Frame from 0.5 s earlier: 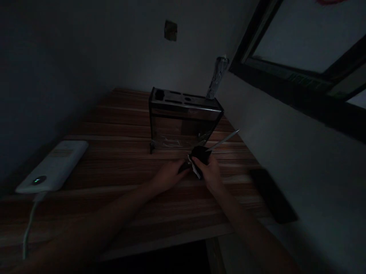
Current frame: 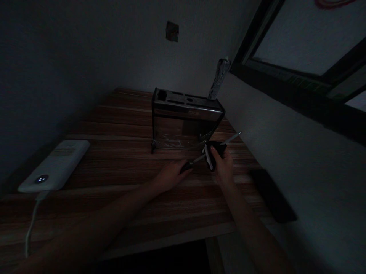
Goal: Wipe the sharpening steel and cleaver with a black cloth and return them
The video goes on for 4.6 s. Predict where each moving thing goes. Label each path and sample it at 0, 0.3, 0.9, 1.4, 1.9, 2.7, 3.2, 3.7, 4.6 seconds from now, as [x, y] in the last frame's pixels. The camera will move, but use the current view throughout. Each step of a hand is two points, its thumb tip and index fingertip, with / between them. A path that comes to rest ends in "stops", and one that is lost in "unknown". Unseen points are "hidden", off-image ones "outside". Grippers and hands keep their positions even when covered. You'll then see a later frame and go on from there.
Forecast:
sharpening steel with black handle: [204, 156] [209, 156] [211, 161] [209, 161] [204, 157] [210, 150] [206, 153] [209, 156] [210, 161]
black cloth: [214, 152] [230, 150] [247, 149] [238, 149] [215, 153] [200, 159] [207, 155] [229, 150] [245, 148]
right hand: [212, 148]/[211, 146] [232, 143]/[230, 142] [255, 143]/[250, 142] [245, 144]/[240, 142] [215, 148]/[213, 147] [194, 159]/[198, 152] [203, 154]/[205, 148] [229, 143]/[229, 142] [250, 142]/[248, 142]

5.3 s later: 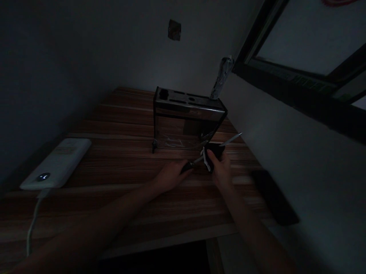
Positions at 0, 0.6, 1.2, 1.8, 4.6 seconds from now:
sharpening steel with black handle: [202, 158] [211, 149] [210, 151] [210, 156] [170, 38]
black cloth: [212, 155] [201, 158] [205, 156] [228, 150] [209, 161]
left hand: [192, 170]/[190, 168] [191, 169]/[190, 166] [191, 169]/[191, 165] [192, 172]/[191, 168] outside
right hand: [209, 152]/[210, 148] [195, 160]/[199, 152] [202, 154]/[204, 149] [228, 145]/[228, 142] [213, 148]/[207, 150]

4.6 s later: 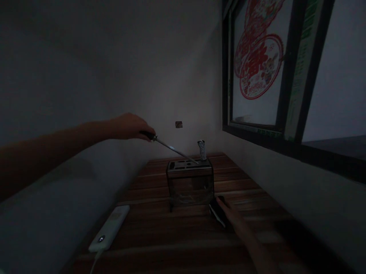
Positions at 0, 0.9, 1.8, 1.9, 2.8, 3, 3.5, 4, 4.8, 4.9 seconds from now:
sharpening steel with black handle: [169, 148] [174, 142] [188, 156] [189, 161] [190, 165] [190, 164] [188, 161] stops
black cloth: [219, 213] hidden [212, 215] [212, 216] [212, 215] [212, 215] [210, 213] [203, 219] [198, 222] [198, 221]
left hand: [151, 140]/[152, 137] [165, 128]/[162, 124] [182, 146]/[183, 143] [184, 153]/[186, 150] [186, 161]/[189, 159] [187, 161]/[190, 161] [210, 185]/[213, 182] [196, 214]/[195, 203] [192, 212]/[192, 205] [191, 211]/[192, 205]

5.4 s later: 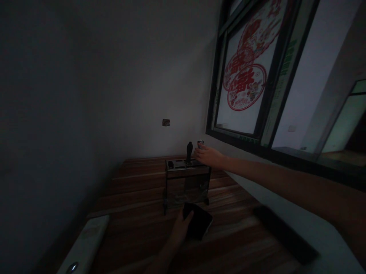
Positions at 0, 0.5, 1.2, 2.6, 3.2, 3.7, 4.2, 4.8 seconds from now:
black cloth: [198, 221] [199, 221] [200, 222] [199, 223] [179, 224] [178, 223] [182, 225] [168, 197]
cleaver with silver handle: [198, 163] [198, 164] [199, 164] [222, 159] [191, 184] stops
left hand: [193, 210]/[188, 204] [194, 212]/[189, 204] [194, 211]/[188, 204] [195, 211]/[194, 212] [172, 212]/[170, 209] [173, 212]/[171, 212] [181, 233]/[177, 213] [165, 194]/[157, 190]
right hand: [201, 158]/[197, 158] [199, 157]/[200, 158] [200, 156]/[202, 158] [225, 186]/[228, 189] [192, 208]/[195, 214] stops

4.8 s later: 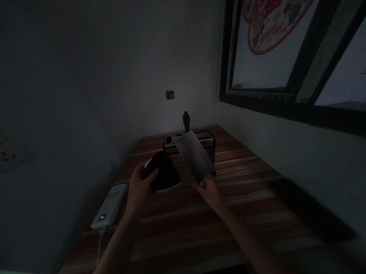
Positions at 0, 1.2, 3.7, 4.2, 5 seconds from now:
black cloth: [163, 172] [182, 142] [197, 164] [177, 142] [180, 145]
cleaver with silver handle: [196, 158] [199, 165] [190, 154] [198, 163] [198, 165]
left hand: [158, 170]/[153, 165] [193, 150]/[198, 137] [210, 180]/[214, 165] [190, 152]/[193, 138] [190, 154]/[196, 141]
right hand: [193, 183]/[199, 187] [194, 183]/[199, 187] [200, 186]/[198, 179] [194, 185]/[199, 187] [195, 183]/[200, 186]

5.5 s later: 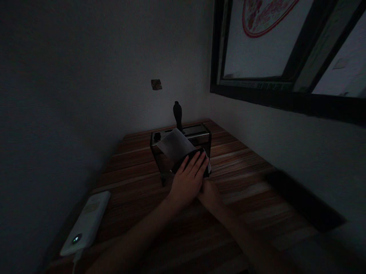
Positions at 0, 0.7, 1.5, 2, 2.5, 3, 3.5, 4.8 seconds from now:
black cloth: [192, 162] [191, 161] [168, 140] [168, 141] [179, 151] [193, 166] [192, 164] [167, 143]
cleaver with silver handle: [182, 151] [182, 150] [190, 161] [190, 161] [198, 167] [182, 153] [182, 152] [190, 162]
left hand: [202, 175]/[210, 161] [201, 175]/[210, 161] [180, 150]/[184, 133] [181, 152]/[185, 134] [191, 162]/[198, 146] [205, 179]/[213, 167] [204, 178]/[212, 166] [180, 152]/[185, 136]
right hand: [195, 189]/[194, 185] [194, 188]/[193, 184] [189, 184]/[194, 187] [189, 185]/[194, 186] [190, 186]/[192, 183] [196, 187]/[193, 185] [195, 187]/[193, 184] [189, 185]/[194, 185]

